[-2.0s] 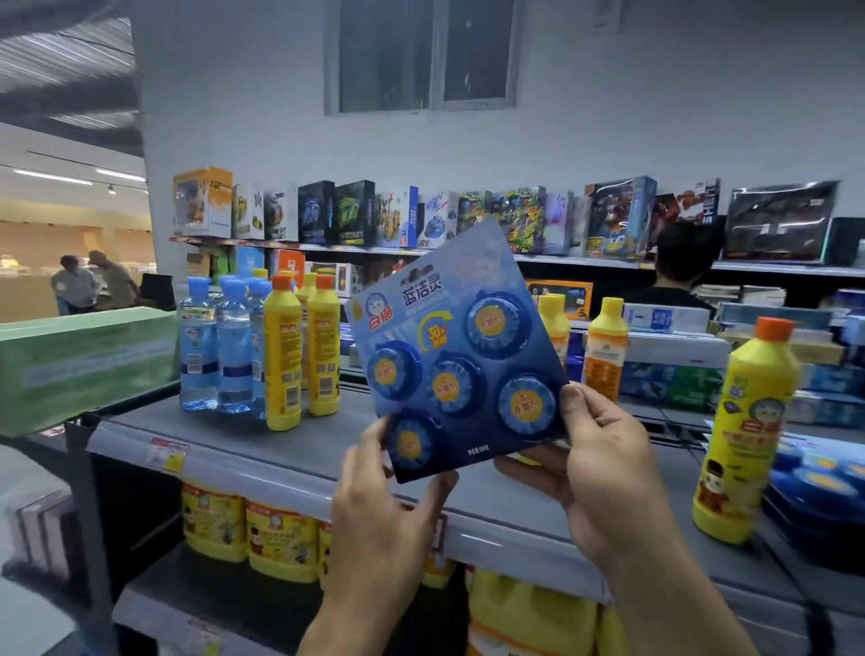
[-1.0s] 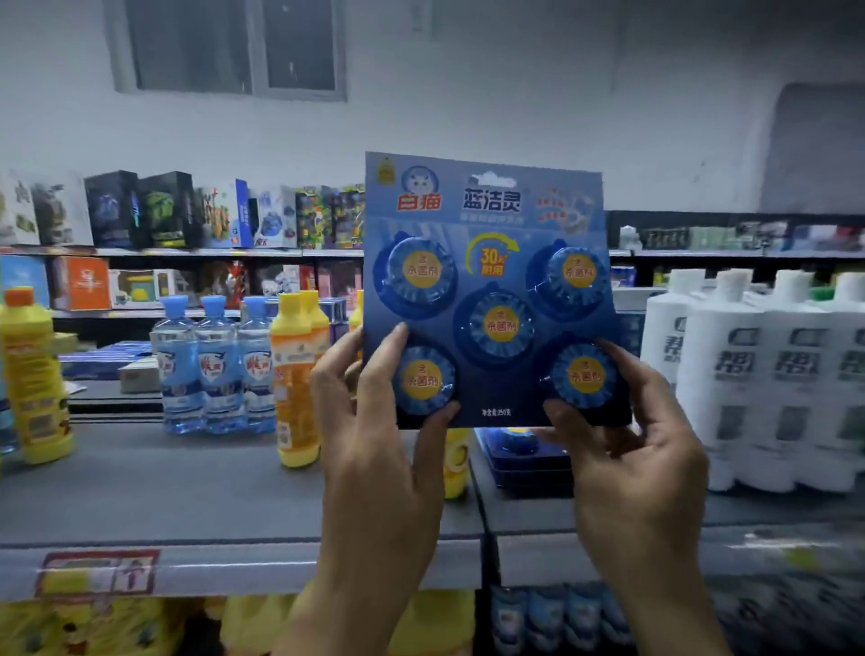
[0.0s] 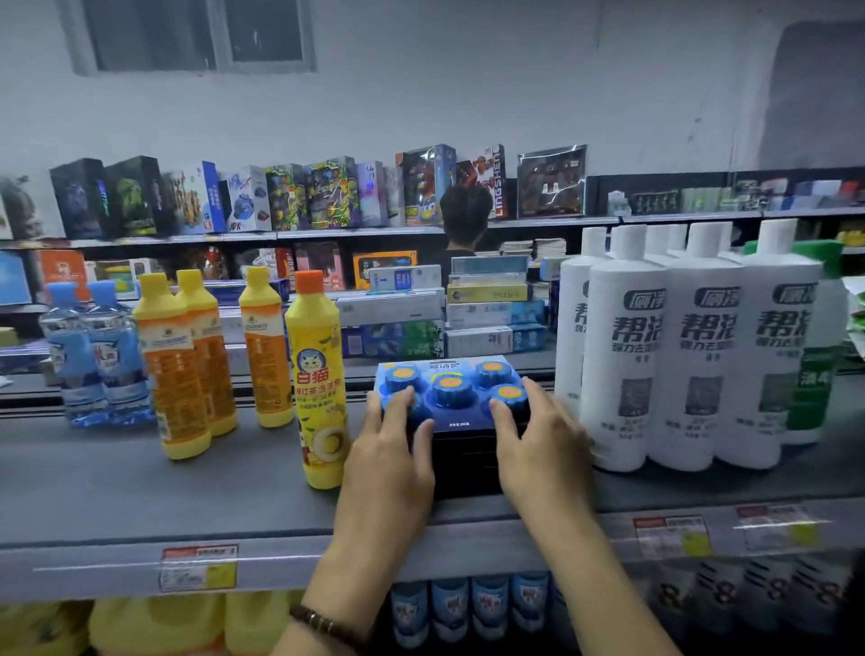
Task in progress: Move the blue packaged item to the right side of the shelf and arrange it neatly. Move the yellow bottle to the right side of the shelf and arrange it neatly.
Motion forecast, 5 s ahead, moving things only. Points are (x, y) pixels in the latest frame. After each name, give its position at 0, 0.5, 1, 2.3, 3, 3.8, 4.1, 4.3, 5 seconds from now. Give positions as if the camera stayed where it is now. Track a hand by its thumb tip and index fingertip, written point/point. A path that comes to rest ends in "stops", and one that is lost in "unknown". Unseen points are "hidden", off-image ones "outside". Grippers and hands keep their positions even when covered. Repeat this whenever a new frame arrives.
blue blister pack of toilet cleaner tablets: (451, 394) (454, 391) (468, 388) stops
yellow detergent bottle with orange cap: outside outside outside outside outside outside (2, 400) (93, 397) (245, 387)
left hand: (428, 425)/(413, 393) (434, 423)/(414, 382) (307, 483)/(305, 461) outside outside outside outside (84, 435)/(87, 389) (255, 421)/(235, 373)
right hand: (497, 399)/(520, 379) (505, 402)/(530, 377) (375, 443)/(378, 432) outside outside outside outside (85, 463)/(93, 437) (289, 453)/(334, 416)

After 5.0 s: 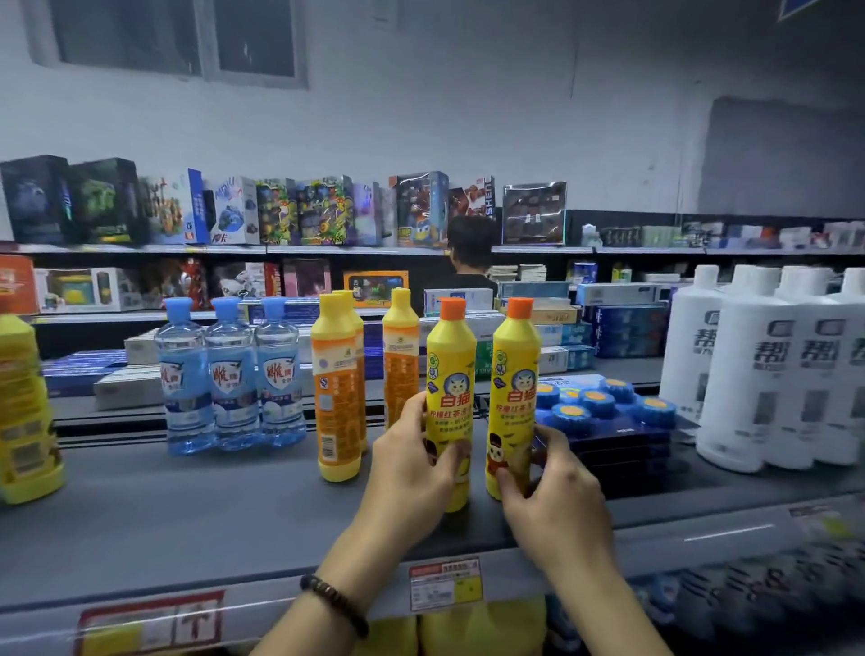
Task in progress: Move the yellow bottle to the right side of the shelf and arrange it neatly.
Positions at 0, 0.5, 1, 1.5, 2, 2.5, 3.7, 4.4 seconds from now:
yellow detergent bottle with orange cap: (450, 404) (469, 398) stops
yellow detergent bottle with orange cap: (22, 403) (22, 403) (22, 403) (22, 403) (22, 403) (9, 397) outside (184, 418)
left hand: (466, 438)/(451, 391) (479, 435)/(470, 386) (446, 453)/(421, 409) (78, 531)/(67, 506) outside outside outside (216, 454)/(202, 398)
right hand: (494, 467)/(527, 430) (498, 460)/(525, 442) (492, 478)/(531, 451) (102, 526)/(152, 496) outside/(29, 462) outside/(31, 421) outside (179, 494)/(217, 445)

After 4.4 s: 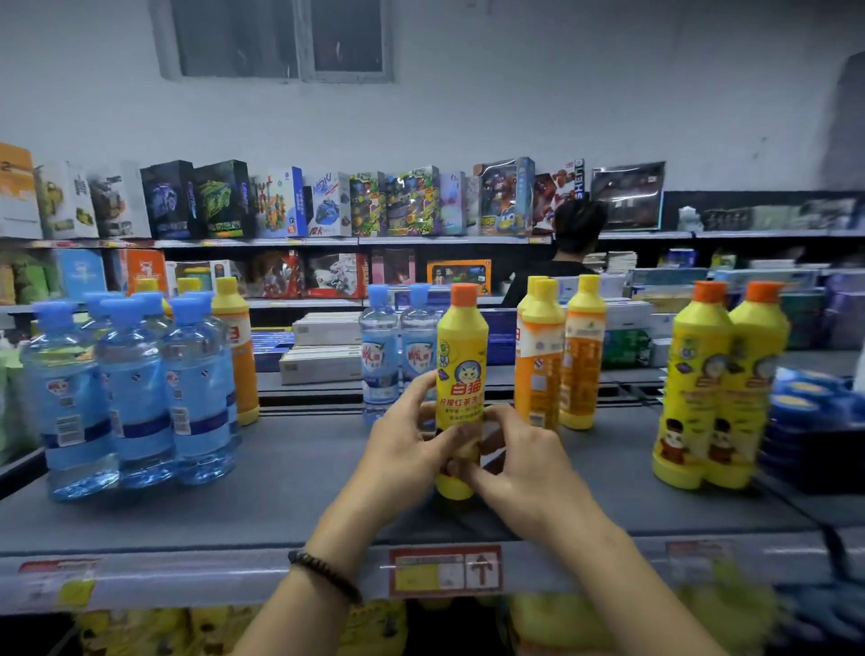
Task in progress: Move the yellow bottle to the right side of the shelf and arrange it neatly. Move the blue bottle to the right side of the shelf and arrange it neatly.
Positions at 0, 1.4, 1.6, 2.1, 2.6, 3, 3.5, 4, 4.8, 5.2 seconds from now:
yellow detergent bottle with orange cap: (461, 391) (641, 385) stops
clear blue bottle with blue cap: (197, 392) (197, 392) (197, 392) (197, 392) (197, 392) (197, 392) (196, 395) (179, 399) (341, 392) (438, 379)
left hand: (472, 425)/(462, 374) (659, 427)/(639, 367) (662, 426)/(641, 376) (513, 466)/(494, 443) (171, 492)/(152, 488) (131, 495)/(119, 505) (136, 477)/(122, 482) (177, 419)/(155, 398) (345, 412)/(345, 400) (443, 401)/(442, 395)
right hand: (448, 458)/(466, 417) (701, 441)/(766, 403) (706, 441)/(769, 407) (578, 453)/(586, 425) (240, 484)/(269, 450) (171, 459)/(221, 430) (149, 454)/(199, 423) (166, 447)/(189, 442) (320, 452)/(337, 433) (429, 432)/(447, 414)

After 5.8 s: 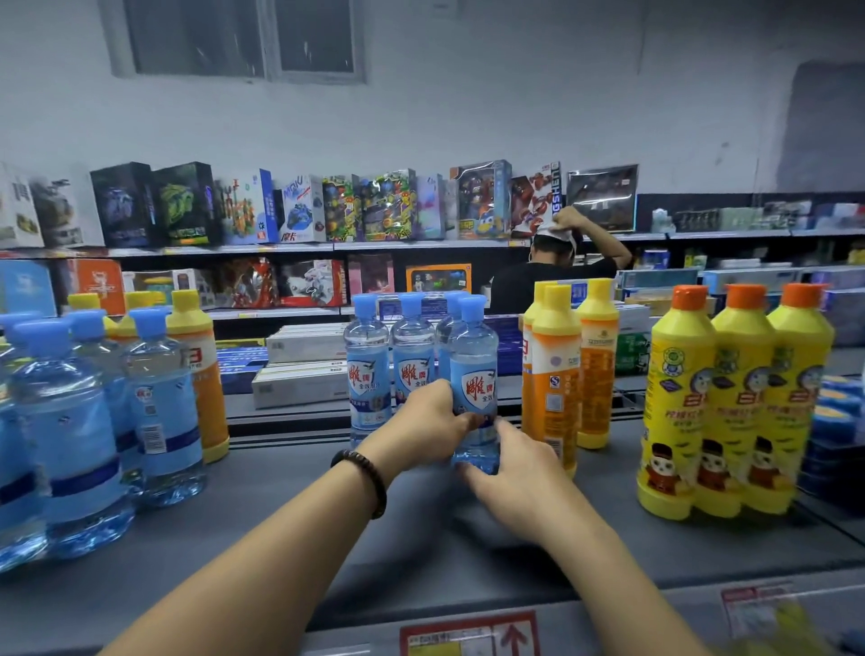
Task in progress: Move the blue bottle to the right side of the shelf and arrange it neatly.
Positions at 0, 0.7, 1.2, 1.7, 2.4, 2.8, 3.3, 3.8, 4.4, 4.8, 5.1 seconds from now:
clear blue bottle with blue cap: (68, 440) (68, 440) (68, 440) (68, 440) (79, 436) (102, 455) (149, 447) (169, 446) (330, 414) (399, 396) (414, 392)
left hand: (480, 415)/(467, 402) (474, 414)/(461, 400) (452, 421)/(442, 407) (143, 553)/(131, 531) (21, 573)/outside (48, 506)/(16, 500) (173, 464)/(133, 447) (189, 483)/(167, 443) (340, 443)/(335, 408) (408, 424)/(400, 408) (423, 419)/(413, 403)
right hand: (458, 456)/(476, 421) (447, 462)/(471, 414) (449, 465)/(468, 432) (184, 493)/(210, 479) (24, 540)/(79, 480) (68, 563)/(105, 494) (117, 571)/(175, 504) (136, 552)/(199, 491) (333, 494)/(353, 458) (383, 483)/(391, 445) (397, 478)/(411, 436)

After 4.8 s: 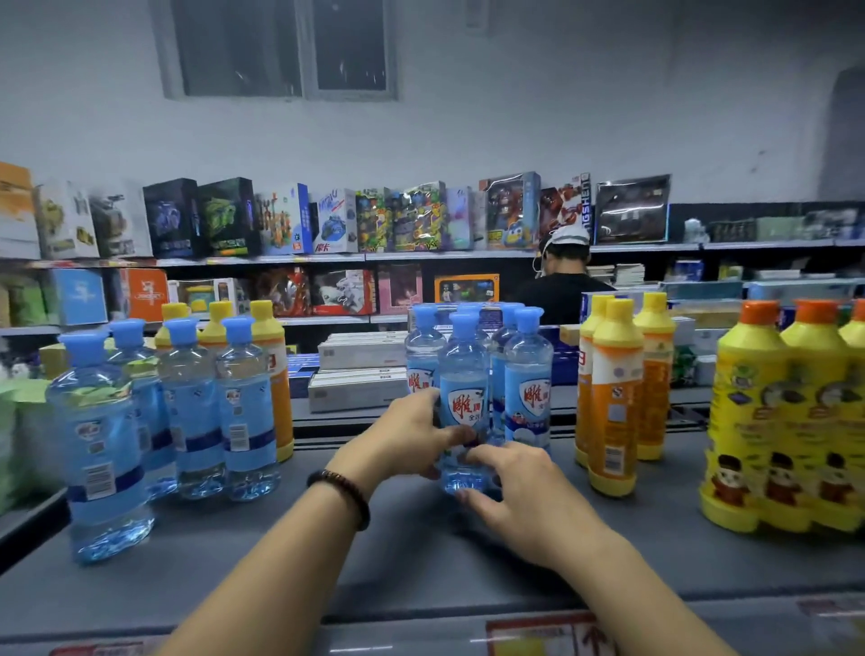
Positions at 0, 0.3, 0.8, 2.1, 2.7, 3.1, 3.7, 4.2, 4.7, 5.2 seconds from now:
clear blue bottle with blue cap: (99, 448) (99, 448) (99, 448) (101, 444) (90, 457) (112, 463) (217, 449) (371, 417) (423, 402) (427, 399)
left hand: (473, 430)/(463, 414) (484, 425)/(473, 410) (484, 421)/(472, 411) (67, 489)/(58, 461) (100, 441)/(65, 427) (87, 457)/(117, 424) (220, 455)/(223, 430) (374, 419)/(375, 401) (423, 404)/(421, 391) (423, 406)/(420, 392)
right hand: (454, 485)/(457, 449) (466, 480)/(474, 442) (483, 468)/(479, 438) (97, 519)/(131, 482) (56, 554)/(115, 508) (104, 571)/(122, 514) (205, 537)/(241, 494) (359, 523)/(366, 473) (408, 500)/(419, 454) (408, 491)/(427, 446)

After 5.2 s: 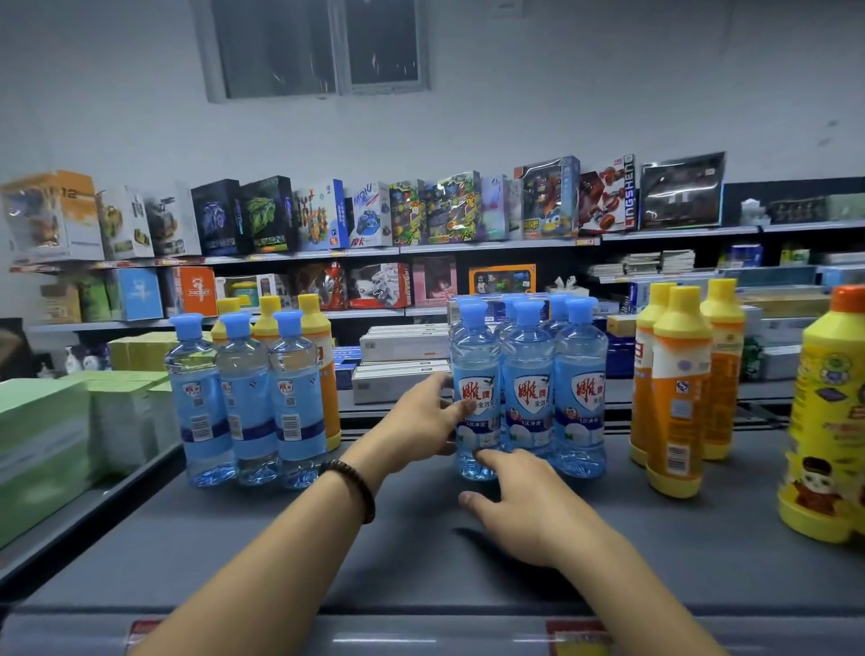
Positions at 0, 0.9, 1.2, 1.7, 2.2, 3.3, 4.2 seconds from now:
clear blue bottle with blue cap: (297, 402) (297, 399) (299, 399) (299, 415) (318, 423) (546, 424) (608, 410)
left hand: (472, 399)/(467, 384) (261, 476)/(256, 477) (260, 471)/(250, 470) (320, 417)/(286, 412) (314, 432)/(318, 412) (564, 428)/(547, 409) (619, 431)/(589, 406)
right hand: (460, 484)/(475, 438) (287, 463)/(316, 431) (278, 469)/(305, 432) (263, 496)/(300, 454) (301, 506)/(319, 464) (528, 503)/(553, 468) (602, 476)/(622, 455)

